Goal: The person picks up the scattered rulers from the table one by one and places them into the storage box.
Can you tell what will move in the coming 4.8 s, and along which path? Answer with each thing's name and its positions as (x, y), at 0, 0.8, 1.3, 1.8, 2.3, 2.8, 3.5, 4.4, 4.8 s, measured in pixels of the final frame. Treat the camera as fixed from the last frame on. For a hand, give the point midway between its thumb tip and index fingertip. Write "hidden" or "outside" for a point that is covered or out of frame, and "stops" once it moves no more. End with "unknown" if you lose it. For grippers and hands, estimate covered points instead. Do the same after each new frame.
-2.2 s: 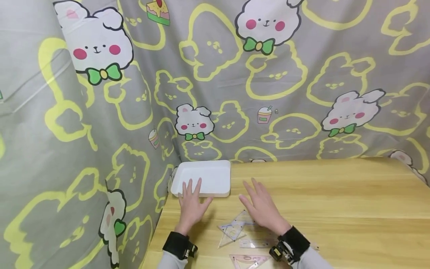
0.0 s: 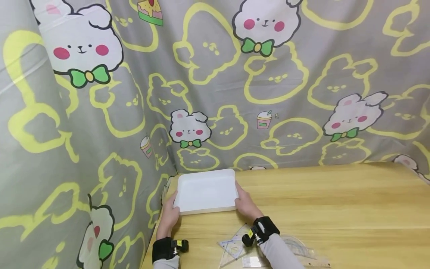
white storage tray: (206, 191) (214, 193) (223, 193) (233, 194) (242, 195) (253, 194) (263, 194) (264, 191) (264, 191)
left hand: (180, 200) (186, 199) (194, 199) (203, 199) (211, 198) (222, 198) (232, 197) (251, 197) (284, 231)
right hand: (242, 190) (249, 193) (259, 191) (268, 191) (278, 193) (290, 192) (302, 193) (280, 197) (295, 230)

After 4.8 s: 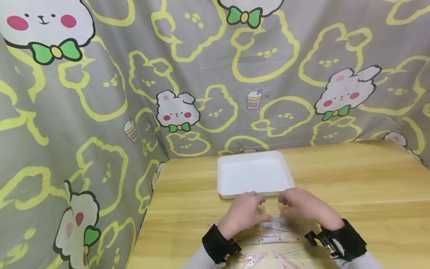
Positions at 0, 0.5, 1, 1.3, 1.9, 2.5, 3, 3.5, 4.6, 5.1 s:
clear straight ruler with blue markings: (270, 223) (276, 222) (274, 221) (273, 216) (277, 216) (274, 202) (271, 188) (269, 186) stops
left hand: (274, 213) (280, 226) (279, 226) (279, 224) (277, 220) (272, 203) (267, 187) stops
right hand: (285, 211) (287, 224) (284, 226) (283, 222) (284, 218) (284, 203) (281, 187) stops

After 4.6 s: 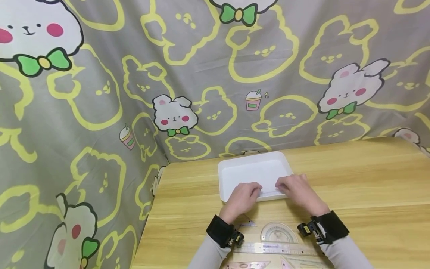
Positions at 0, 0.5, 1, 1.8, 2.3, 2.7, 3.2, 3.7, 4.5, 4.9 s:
clear straight ruler with dark dots: (284, 249) (284, 249) (284, 249) (281, 251) (278, 249) (273, 241) (272, 226) (264, 200) (251, 195) (251, 196)
left hand: (265, 189) (267, 190) (282, 216) (275, 246) (274, 251) (271, 239) (262, 225) (254, 200) (246, 189) (246, 193)
right hand: (282, 189) (282, 188) (280, 192) (294, 240) (294, 247) (288, 244) (291, 226) (286, 200) (265, 188) (265, 192)

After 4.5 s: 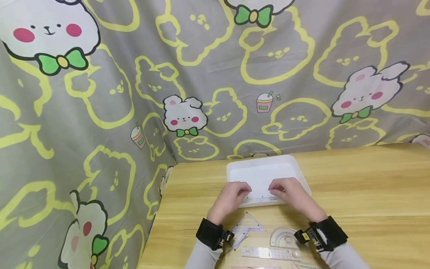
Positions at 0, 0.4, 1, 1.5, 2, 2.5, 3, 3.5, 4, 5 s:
clear straight ruler with purple markings: (270, 253) (270, 253) (270, 253) (270, 253) (270, 253) (270, 253) (276, 253) (279, 253) (277, 244) (276, 237)
left hand: (256, 192) (255, 196) (252, 197) (251, 197) (263, 205) (275, 237) (272, 250) (275, 252) (272, 246) (269, 241)
right hand: (275, 192) (274, 196) (274, 194) (274, 193) (279, 200) (281, 232) (289, 242) (291, 243) (290, 246) (289, 236)

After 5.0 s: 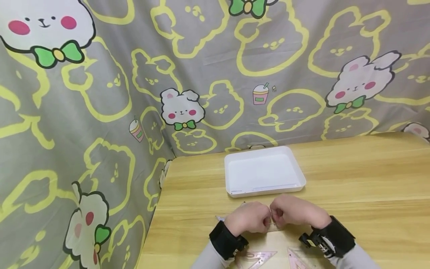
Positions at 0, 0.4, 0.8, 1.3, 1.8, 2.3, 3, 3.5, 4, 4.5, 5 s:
clear straight ruler with purple markings: (273, 225) (274, 210) (273, 191) (273, 181) (273, 181) (275, 183) stops
left hand: (266, 228) (270, 213) (264, 195) (259, 181) (260, 182) (267, 183) (264, 183) (264, 181) (258, 184) (246, 208) (253, 218)
right hand: (285, 223) (287, 209) (290, 193) (296, 177) (295, 177) (297, 181) (296, 184) (294, 183) (275, 188) (256, 210) (260, 217)

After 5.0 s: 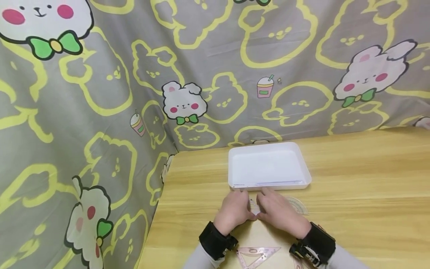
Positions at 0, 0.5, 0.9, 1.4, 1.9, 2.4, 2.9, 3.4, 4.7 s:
clear blue-marked triangle ruler: (253, 208) (256, 209) (257, 211) (257, 210) (259, 202) (264, 181) (284, 165) (292, 162) (292, 169)
left hand: (256, 214) (258, 216) (262, 212) (262, 214) (261, 207) (261, 185) (279, 164) (288, 159) (289, 162)
right hand: (264, 213) (267, 216) (268, 218) (268, 219) (267, 209) (278, 189) (295, 168) (305, 163) (304, 167)

